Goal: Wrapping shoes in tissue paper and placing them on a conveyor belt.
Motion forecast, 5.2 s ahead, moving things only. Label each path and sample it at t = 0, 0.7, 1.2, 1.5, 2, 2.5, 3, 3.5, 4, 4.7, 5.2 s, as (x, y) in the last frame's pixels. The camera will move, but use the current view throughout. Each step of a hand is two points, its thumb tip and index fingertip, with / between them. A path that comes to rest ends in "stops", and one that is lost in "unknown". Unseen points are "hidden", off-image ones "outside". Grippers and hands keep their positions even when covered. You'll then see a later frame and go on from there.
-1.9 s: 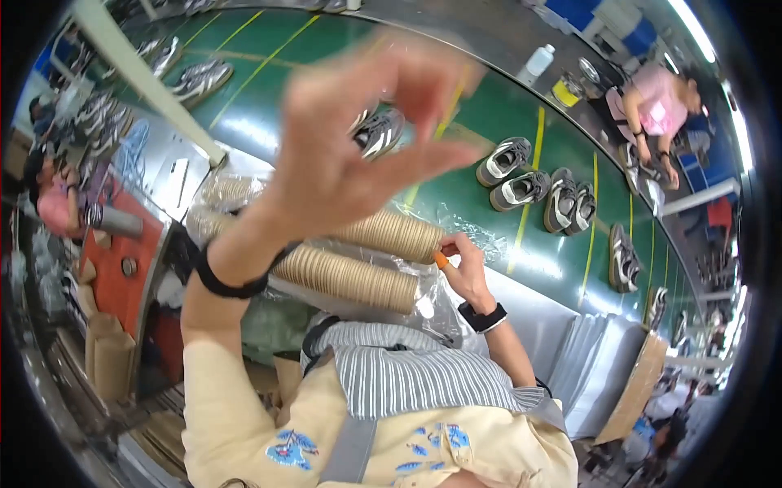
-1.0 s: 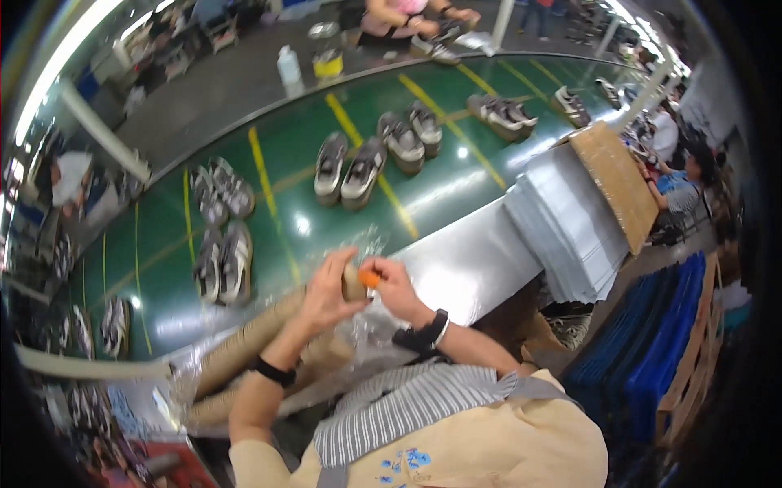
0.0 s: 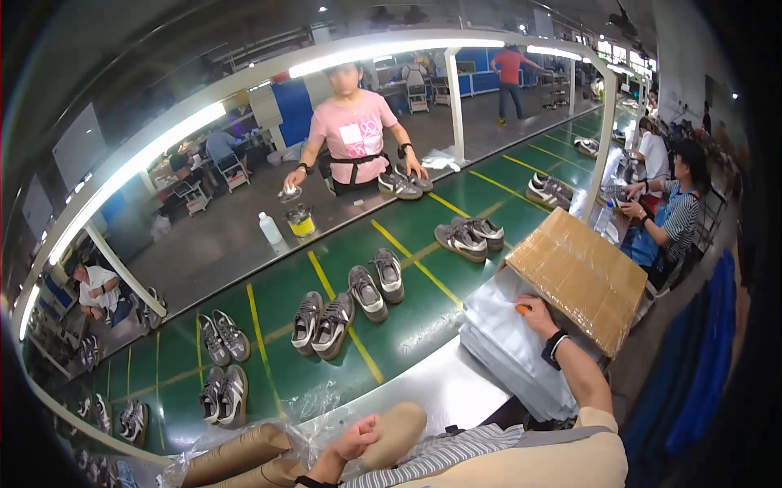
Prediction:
brown cardboard shoe insert: (385, 426) (382, 441) (382, 441) (382, 441) (382, 441) (382, 441) (382, 441) (382, 441) (382, 441) (382, 441) (374, 458)
white tissue paper sheet: (507, 317) (395, 366) (310, 317) (336, 360) (298, 330) (329, 336) (328, 348) (323, 346) (319, 345) hidden hidden
left hand: (380, 432)/(386, 423) (397, 389)/(404, 349) (337, 326)/(340, 312) (356, 345)/(354, 327) (290, 336)/(294, 325) (315, 348)/(307, 339) (314, 338)/(308, 330) (316, 333)/(310, 330) (318, 332)/(314, 329) (300, 337)/(298, 336) (373, 470)/(362, 446)
right hand: (515, 311)/(513, 306) (357, 325)/(333, 281) (321, 341)/(359, 290) (312, 344)/(322, 330) (305, 351)/(309, 322) (336, 343)/(338, 329) (330, 345)/(336, 330) (322, 345)/(319, 334) (317, 348)/(327, 335) (315, 360)/(325, 348) (496, 355)/(495, 335)

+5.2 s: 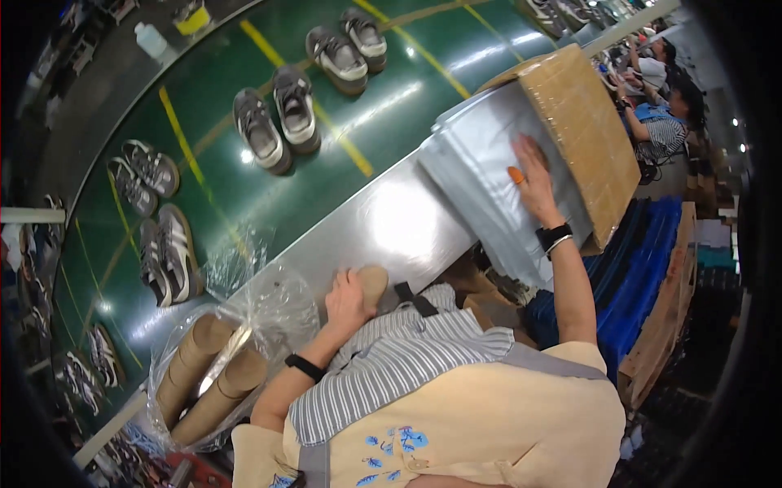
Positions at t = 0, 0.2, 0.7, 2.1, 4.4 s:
white tissue paper sheet: (499, 171) (502, 164) (347, 197) (214, 262) hidden
left hand: (373, 302)/(355, 273) (376, 305)/(357, 273) (338, 189)/(338, 164) (246, 267)/(212, 243) (236, 397)/(206, 380)
right hand: (515, 164)/(517, 141) (524, 156)/(519, 144) (346, 180)/(329, 146) (173, 234)/(176, 196) (230, 384)/(228, 373)

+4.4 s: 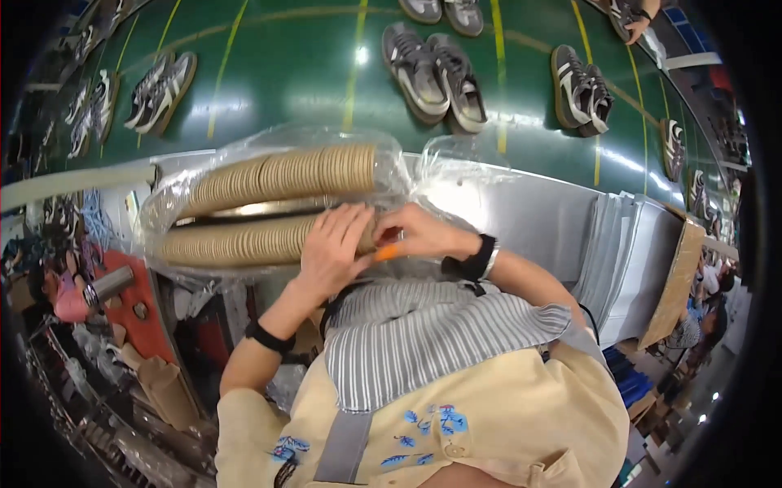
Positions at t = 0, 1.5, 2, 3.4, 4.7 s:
white tissue paper sheet: hidden (624, 260) (635, 200) (611, 117) (546, 118)
left hand: (371, 259)/(369, 214) (538, 271)/(545, 249) (622, 187)/(626, 151) (608, 146)/(606, 122) (536, 119)/(529, 106)
right hand: (386, 240)/(392, 226) (632, 253)/(638, 245) (632, 169)/(653, 147) (638, 148)/(678, 158) (580, 125)/(599, 129)

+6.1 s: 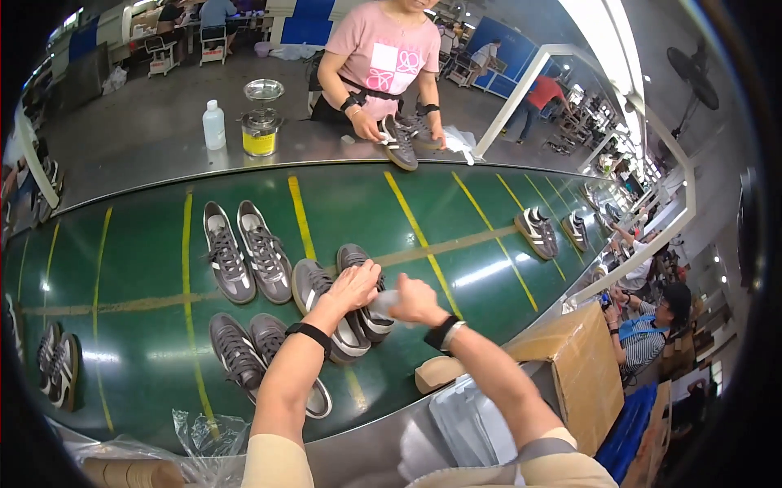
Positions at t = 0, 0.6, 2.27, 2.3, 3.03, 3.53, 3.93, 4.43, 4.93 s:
brown cardboard shoe insert: (437, 373) (437, 373) (428, 349) (430, 349) (444, 376) hidden hidden hidden hidden
white tissue paper sheet: hidden hidden (468, 421) (476, 421) (507, 415) (367, 432) (347, 440) (430, 417) (420, 467)
grey sneaker with white stripes: (364, 290) (370, 281) (416, 288) stops
grey sneaker with white stripes: (227, 251) (232, 248) hidden hidden (157, 380) stops
grey sneaker with white stripes: (265, 251) (271, 245) hidden hidden (182, 341) stops
left hand: (372, 286)/(373, 276) (254, 223)/(241, 209) (420, 360)/(415, 350) (423, 360)/(418, 348) (436, 396)/(426, 373) (374, 446)/(382, 415) (422, 474)/(446, 429) (400, 421)/(395, 381) (419, 469)/(395, 423)
right hand: (393, 309)/(403, 287) (387, 299)/(396, 280) (478, 425)/(491, 391) (480, 424)/(493, 392) (522, 378)/(517, 366) (387, 423)/(378, 374) (405, 414)/(451, 382) (443, 464)/(518, 389) (395, 438)/(421, 403)

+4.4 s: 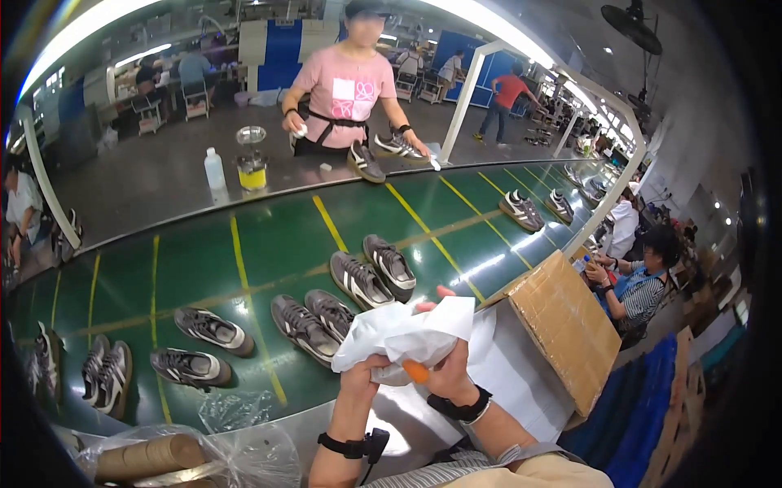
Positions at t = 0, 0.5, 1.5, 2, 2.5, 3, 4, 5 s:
white tissue paper sheet: (401, 337) (407, 393) (390, 336) (375, 338) hidden hidden hidden hidden
grey sneaker with white stripes: (303, 329) (303, 329) (303, 329) (303, 329) (319, 324) (301, 295) (293, 272) (293, 272)
grey sneaker with white stripes: (331, 315) (331, 315) (347, 320) (353, 325) (362, 322) (345, 295) (330, 281) (330, 281)
grey sneaker with white stripes: (191, 367) (191, 367) (191, 367) (191, 367) (191, 367) (191, 367) (206, 357) (189, 323)
grey sneaker with white stripes: (214, 331) (214, 331) (214, 331) (214, 331) (214, 331) (214, 331) (223, 323) (223, 317)
left hand: (386, 354)/(380, 326) (407, 394)/(386, 362) (360, 318)/(355, 303) (367, 327)/(361, 315) (347, 341)/(322, 331) (325, 313)/(296, 304) (180, 466)/(168, 441) (164, 466)/(153, 432)
right hand: (406, 357)/(449, 297) (379, 359)/(397, 334) (405, 342)/(406, 327) (368, 348)/(377, 332) (379, 338)/(390, 324) (364, 309)/(372, 304) (229, 354)/(238, 344) (174, 435)/(180, 439)

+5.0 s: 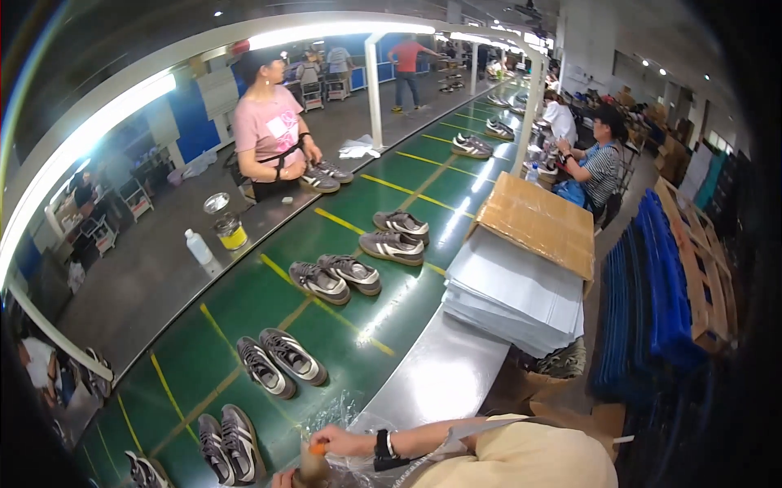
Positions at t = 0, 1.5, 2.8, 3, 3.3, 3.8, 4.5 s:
white tissue paper sheet: hidden (467, 294) (311, 370) (313, 368) (287, 356) hidden hidden
grey sneaker with white stripes: (265, 367) (265, 367) (265, 367) (266, 357) (268, 359) (266, 351) (268, 351)
left hand: outside/(295, 466) (475, 375)/(471, 336) (297, 378)/(293, 366) (276, 367)/(263, 352) (280, 350)/(272, 341) (256, 366)/(247, 353) outside
right hand: (313, 454)/(319, 454) (423, 287)/(416, 244) (333, 384)/(323, 357) (324, 371)/(320, 354) (294, 360)/(291, 346) (291, 360)/(284, 344) outside

